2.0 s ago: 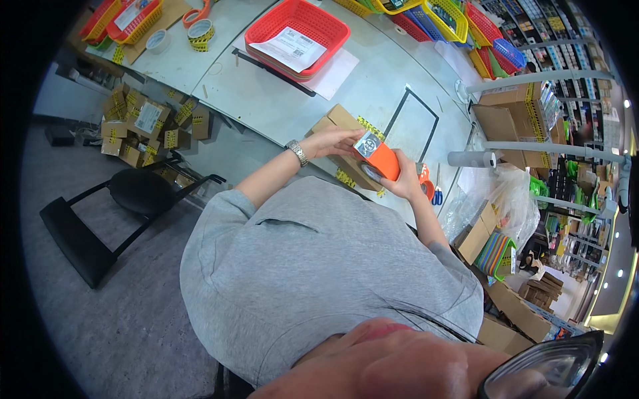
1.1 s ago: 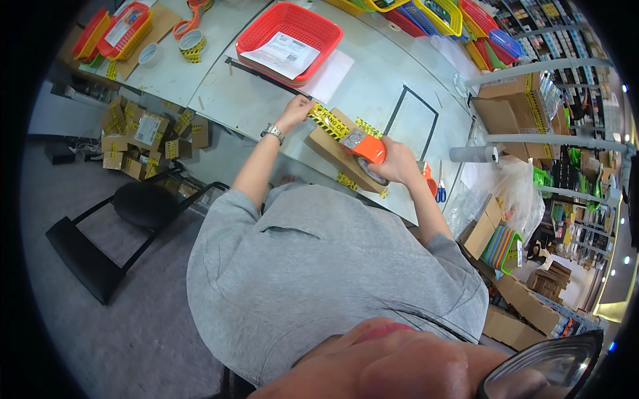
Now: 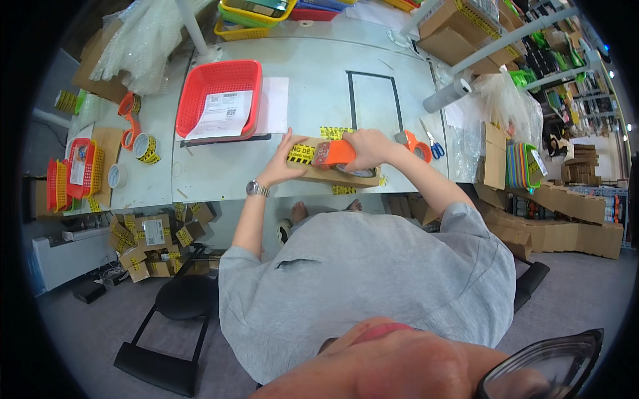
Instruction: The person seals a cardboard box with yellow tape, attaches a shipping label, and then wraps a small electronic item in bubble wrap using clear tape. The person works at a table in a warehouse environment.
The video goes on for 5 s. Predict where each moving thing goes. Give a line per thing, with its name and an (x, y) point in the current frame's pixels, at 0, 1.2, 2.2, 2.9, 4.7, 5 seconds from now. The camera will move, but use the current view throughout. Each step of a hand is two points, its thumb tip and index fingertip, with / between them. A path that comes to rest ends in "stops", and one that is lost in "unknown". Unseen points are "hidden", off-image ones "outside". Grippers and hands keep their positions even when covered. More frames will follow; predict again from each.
cardboard box with yellow tape: (332, 164) (338, 160) (326, 156) (330, 157) (350, 158) (350, 158)
orange dispenser with yellow tape: (338, 156) (440, 163) (456, 169) (434, 159) stops
white shipping label: (222, 114) (222, 114) (222, 114) (222, 114) (382, 166) (386, 161)
left hand: (303, 172)/(304, 138) (365, 197)/(362, 164) (362, 194)/(360, 188) (307, 139)/(295, 142) (372, 179)/(377, 153) (378, 169)/(381, 151)
right hand: (348, 168)/(353, 147) (406, 189)/(400, 166) (410, 178)/(404, 169) (368, 162)/(374, 163) (403, 165)/(408, 149) (406, 163)/(412, 149)

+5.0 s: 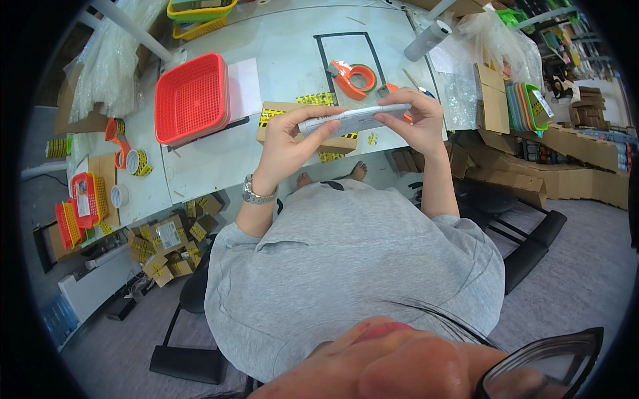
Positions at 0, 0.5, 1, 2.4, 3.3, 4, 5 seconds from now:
white shipping label: (353, 120) (347, 119) (347, 130) (357, 150) (346, 150) (352, 119) (343, 146)
left hand: (340, 131)/(342, 111) (331, 118)/(331, 107) (324, 112)/(326, 106) (306, 117)/(321, 113) (356, 121)/(365, 82) (349, 130)/(344, 123) (348, 127)/(348, 123)
right hand: (377, 118)/(379, 102) (367, 109)/(367, 101) (370, 110)/(370, 102) (392, 113)/(396, 114) (364, 111)/(357, 106) (355, 121)/(355, 110) (363, 110)/(361, 108)

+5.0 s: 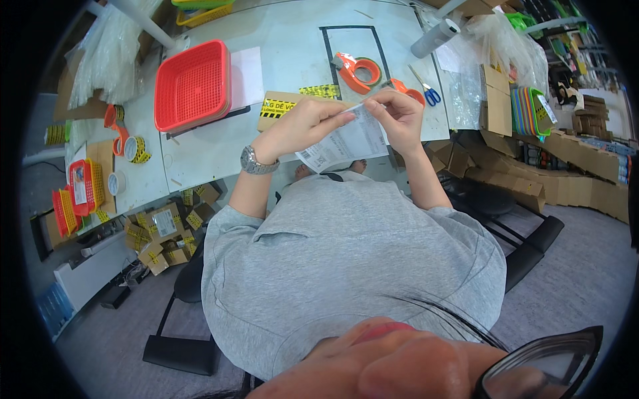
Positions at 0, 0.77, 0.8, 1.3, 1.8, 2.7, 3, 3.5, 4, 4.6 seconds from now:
cardboard box with yellow tape: (305, 116) (305, 116) (305, 116) (305, 116) (305, 116) (321, 112) stops
white shipping label: (344, 141) (350, 147) (348, 147) (347, 146) (370, 131) (322, 107) (319, 109) (323, 108) stops
left hand: (350, 122)/(350, 117) (334, 128)/(333, 124) (335, 128)/(333, 123) (337, 123)/(337, 118) (225, 102)/(233, 100) (318, 125)/(289, 95) (322, 136)/(312, 101) (324, 138)/(317, 101) (325, 137)/(318, 101) (314, 108)/(297, 86)
right hand: (367, 105)/(365, 103) (365, 119)/(363, 116) (364, 120)/(361, 116) (357, 126)/(355, 121) (381, 108)/(379, 109) (347, 103)/(346, 94) (341, 111)/(336, 92) (341, 117)/(339, 92) (341, 116)/(339, 90) (356, 76)/(353, 60)

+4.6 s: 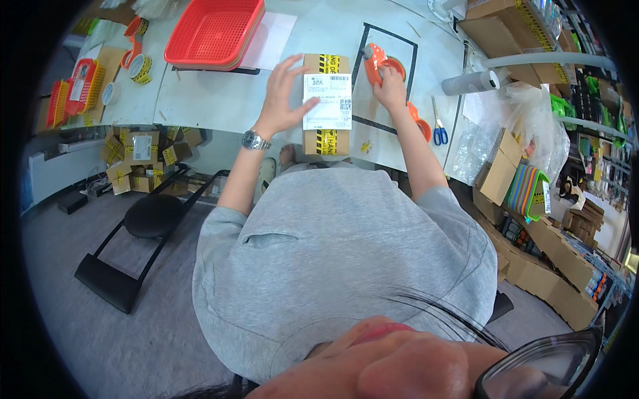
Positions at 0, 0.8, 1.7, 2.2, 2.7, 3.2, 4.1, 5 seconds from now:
orange dispenser with clear tape: hidden (405, 131) (388, 126) (395, 125) (413, 130) (400, 129) (370, 125) (355, 136)
left hand: (317, 98)/(310, 70) (366, 100)/(365, 91) (356, 106)/(363, 109) (350, 103)/(362, 107) (283, 94)/(290, 97) (283, 120)/(280, 120) (301, 126)/(291, 119) (302, 118)/(287, 95)
right hand: (376, 84)/(381, 68) (396, 154)/(414, 117) (396, 147)/(400, 109) (402, 147)/(405, 108) (421, 151)/(416, 109) (412, 144)/(396, 117) (383, 131)/(364, 116) (368, 151)/(354, 127)

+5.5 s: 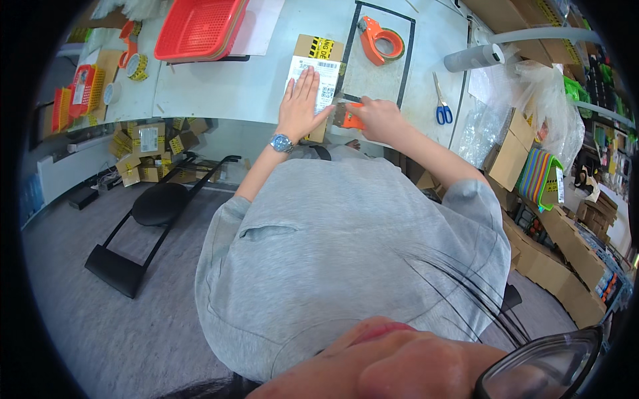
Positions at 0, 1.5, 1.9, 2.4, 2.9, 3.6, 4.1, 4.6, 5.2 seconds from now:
orange dispenser with clear tape: (350, 116) (369, 101) (394, 106) (374, 100) (363, 97) (389, 96) (396, 107) (380, 95) (395, 84)
left hand: (329, 104)/(316, 71) (327, 83)/(328, 87) (263, 67)/(266, 74) (285, 82)/(275, 83) (279, 67)/(275, 57) (339, 84)/(330, 50) (355, 77)/(352, 42) (342, 67)/(349, 76) (287, 50)/(284, 56)
right hand: (369, 126)/(353, 111) (381, 125)/(363, 89) (405, 125)/(388, 93) (384, 113)/(368, 88) (370, 113)/(357, 86) (377, 112)/(370, 104) (403, 120)/(399, 96) (389, 114)/(376, 80) (403, 101)/(390, 67)

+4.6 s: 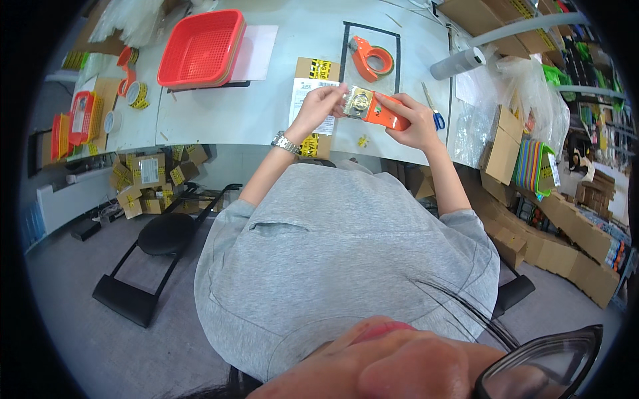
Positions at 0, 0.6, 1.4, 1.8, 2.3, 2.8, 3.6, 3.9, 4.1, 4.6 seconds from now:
cardboard box with yellow tape: (313, 107) (313, 107) (313, 107) (313, 107) (313, 108) (313, 106) (312, 105) (313, 107) (311, 106) (315, 77)
orange dispenser with clear tape: (377, 109) (389, 97) (363, 99) (362, 95) (355, 97) (379, 110) (370, 117) stops
left hand: (341, 85)/(348, 94) (287, 74)/(284, 79) (293, 90)/(282, 87) (321, 75)/(311, 56) (338, 88)/(315, 55) (347, 85)/(326, 52) (291, 85)/(290, 74) unknown
right hand: (388, 125)/(375, 95) (399, 112)/(385, 82) (373, 112)/(360, 86) (370, 107)/(358, 82) (363, 104)/(352, 91) (377, 121)/(372, 103) (346, 112)/(352, 94) (347, 87)/(346, 82) (353, 89)/(350, 83) (322, 123)/(341, 94)

